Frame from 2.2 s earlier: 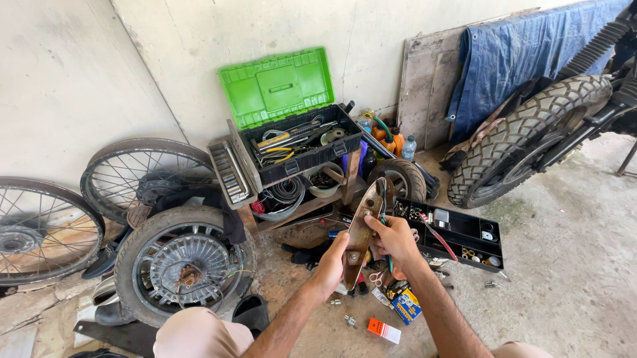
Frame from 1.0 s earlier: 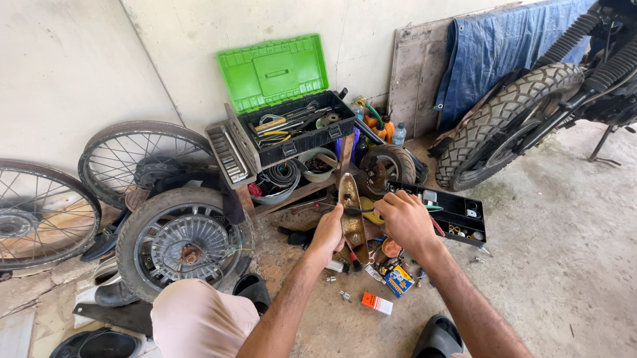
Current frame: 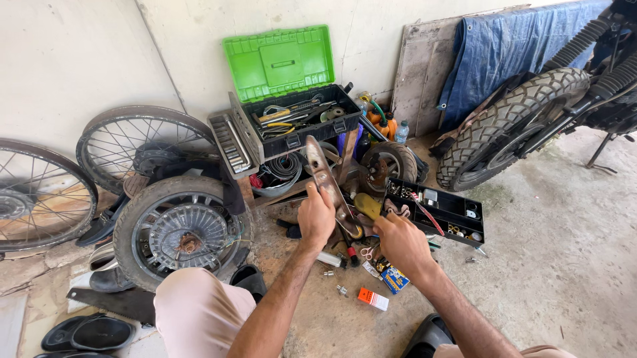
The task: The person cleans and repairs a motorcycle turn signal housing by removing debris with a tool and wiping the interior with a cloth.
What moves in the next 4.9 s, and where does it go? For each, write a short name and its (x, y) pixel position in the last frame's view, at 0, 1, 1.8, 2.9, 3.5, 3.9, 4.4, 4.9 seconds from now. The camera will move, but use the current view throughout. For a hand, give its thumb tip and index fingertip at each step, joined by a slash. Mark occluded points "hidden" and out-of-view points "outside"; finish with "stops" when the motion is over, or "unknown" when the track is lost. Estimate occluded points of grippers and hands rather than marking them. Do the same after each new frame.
rusty chrome oblong housing: (330, 189) (316, 180) (337, 192) (379, 202) (381, 206) (379, 196) (372, 178) (360, 171)
teal-handled pliers: (376, 229) (378, 225) (384, 223) (416, 232) (414, 240) (413, 227) stops
left hand: (324, 188)/(318, 189) (313, 186)/(306, 184) (331, 187)/(351, 188) (376, 194)/(383, 197) (378, 202)/(383, 202) (374, 194)/(376, 194) (374, 183)/(377, 181) (367, 180)/(367, 179)
right hand: (376, 228)/(381, 228) (384, 229)/(385, 227) (372, 202)/(365, 205) (411, 221)/(416, 219) (409, 226)/(416, 227) (407, 193)/(403, 206) (403, 190)/(405, 177) (379, 197)/(372, 187)

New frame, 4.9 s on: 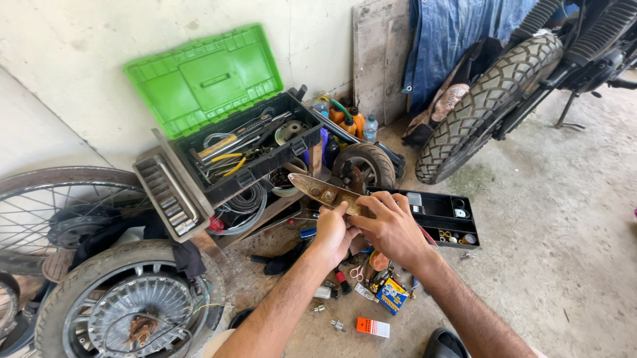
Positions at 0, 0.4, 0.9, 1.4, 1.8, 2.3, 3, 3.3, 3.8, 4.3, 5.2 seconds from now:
rusty chrome oblong housing: (333, 196) (321, 194) (331, 201) (353, 228) (357, 225) (358, 215) (361, 206) (368, 205) (378, 198) (411, 197) (466, 216)
small metal bolt: hidden hidden (358, 204) (370, 199) (362, 197) hidden hidden hidden hidden hidden hidden
left hand: (343, 202)/(343, 199) (333, 202)/(332, 196) (326, 201)/(328, 198) (347, 214)/(353, 224) (344, 212)/(355, 216) (353, 211)/(358, 214) (356, 212)/(358, 213) (368, 218)/(365, 212) (371, 203)/(375, 206) (405, 209)/(407, 202) (460, 227)/(462, 218)
right hand: (361, 229)/(351, 219) (357, 239)/(342, 220) (365, 208)/(361, 201) (380, 197)/(370, 193) (371, 204)/(365, 195) (369, 206)/(366, 194) (370, 203)/(371, 197) (380, 196)/(378, 215) (382, 202)/(391, 187) (417, 198)/(422, 204) (470, 221)/(476, 225)

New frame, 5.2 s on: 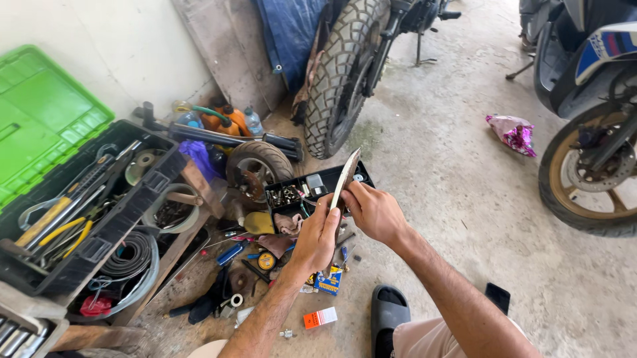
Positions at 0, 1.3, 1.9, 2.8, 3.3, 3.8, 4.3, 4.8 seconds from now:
rusty chrome oblong housing: (338, 194) (386, 215) (401, 211) (417, 208) (418, 207) (407, 210) (397, 204) (394, 197)
left hand: (334, 209)/(338, 196) (381, 216)/(383, 205) (399, 213)/(401, 204) (412, 214)/(414, 204) (414, 209)/(416, 202) (404, 212)/(405, 205) (389, 201)/(395, 199) (391, 205)/(392, 193)
right hand: (345, 196)/(352, 197) (395, 208)/(398, 204) (410, 198)/(406, 219) (423, 207)/(424, 214) (425, 202)/(426, 207) (417, 191)/(412, 217) (407, 199)/(407, 187) (401, 191)/(393, 208)

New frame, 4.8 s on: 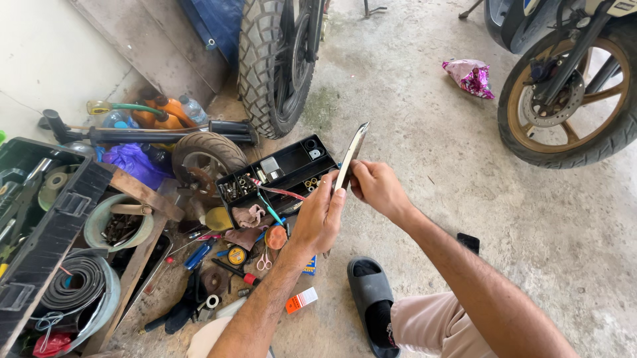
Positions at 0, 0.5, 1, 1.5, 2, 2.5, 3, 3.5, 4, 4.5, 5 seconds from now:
rusty chrome oblong housing: (344, 177) (337, 181) (328, 177) (322, 174) (317, 171) (321, 177) (320, 178) (322, 179) stops
left hand: (340, 188)/(342, 171) (328, 180)/(337, 171) (325, 185)/(329, 172) (317, 184)/(322, 170) (310, 181)/(317, 168) (319, 186)/(322, 167) (314, 182)/(321, 169) (316, 181)/(325, 168) (323, 187)/(326, 168) (317, 179)/(323, 168) (323, 192)/(323, 171)
right hand: (354, 165)/(349, 184) (347, 171)/(347, 160) (342, 155)/(336, 182) (334, 168)/(336, 161) (333, 168)/(339, 157) (332, 159)/(333, 171) (333, 168)/(331, 155) (338, 162)/(341, 161) (339, 156)/(340, 169) (334, 166)/(338, 157) (339, 156)/(337, 178)

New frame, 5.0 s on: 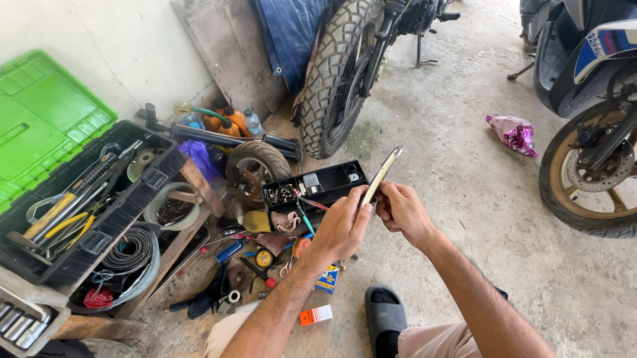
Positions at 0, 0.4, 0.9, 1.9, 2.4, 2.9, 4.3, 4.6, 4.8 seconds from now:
rusty chrome oblong housing: (370, 194) (368, 197) (334, 190) (256, 199) (217, 208) (196, 209) (198, 199) (208, 195) (214, 196)
small metal bolt: hidden hidden (329, 160) (241, 169) (189, 178) (186, 189) (188, 182) (194, 181) (199, 180)
left hand: (367, 206)/(369, 190) (365, 199)/(370, 190) (319, 184)/(346, 186) (238, 195)/(263, 185) (196, 209)/(221, 201) (188, 211)/(198, 192) (191, 207)/(196, 184) (202, 206)/(206, 183) (208, 208)/(210, 183)
right hand: (384, 181)/(378, 200) (376, 188)/(379, 187) (358, 193)/(362, 187) (276, 216)/(279, 210) (252, 229)/(245, 211) (229, 244)/(221, 232) (234, 235)/(231, 222) (238, 226)/(251, 228) (246, 216)/(267, 239)

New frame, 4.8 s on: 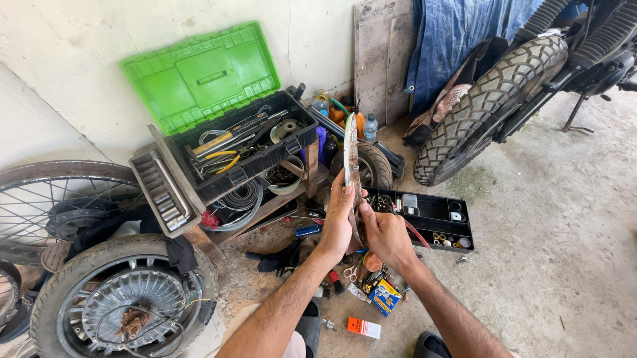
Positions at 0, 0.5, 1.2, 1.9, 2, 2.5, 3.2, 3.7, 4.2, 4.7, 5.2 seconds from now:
rusty chrome oblong housing: (352, 179) (351, 175) (359, 175) (368, 177) (363, 175) (363, 174) (367, 176) (375, 179) stops
small metal bolt: (345, 161) (354, 163) (363, 164) (365, 163) (365, 163) (366, 163) (370, 168) (370, 166) (370, 164) (378, 167) (373, 165)
left hand: (348, 187)/(351, 167) (344, 182)/(350, 165) (352, 182)/(359, 164) (363, 188)/(366, 167) (357, 185)/(363, 167) (356, 182)/(362, 164) (359, 182)/(367, 166) (367, 189)/(372, 169) (360, 181)/(369, 164) (367, 187)/(375, 169) (364, 186)/(371, 168)
right hand: (364, 207)/(371, 235) (364, 222)/(366, 212) (374, 214)/(378, 213) (374, 205)/(381, 233) (379, 205)/(384, 230) (370, 217)/(376, 218) (382, 223)/(383, 215) (377, 218)/(383, 221) (379, 225)/(383, 216) (382, 209)/(390, 238) (383, 226)/(389, 220)

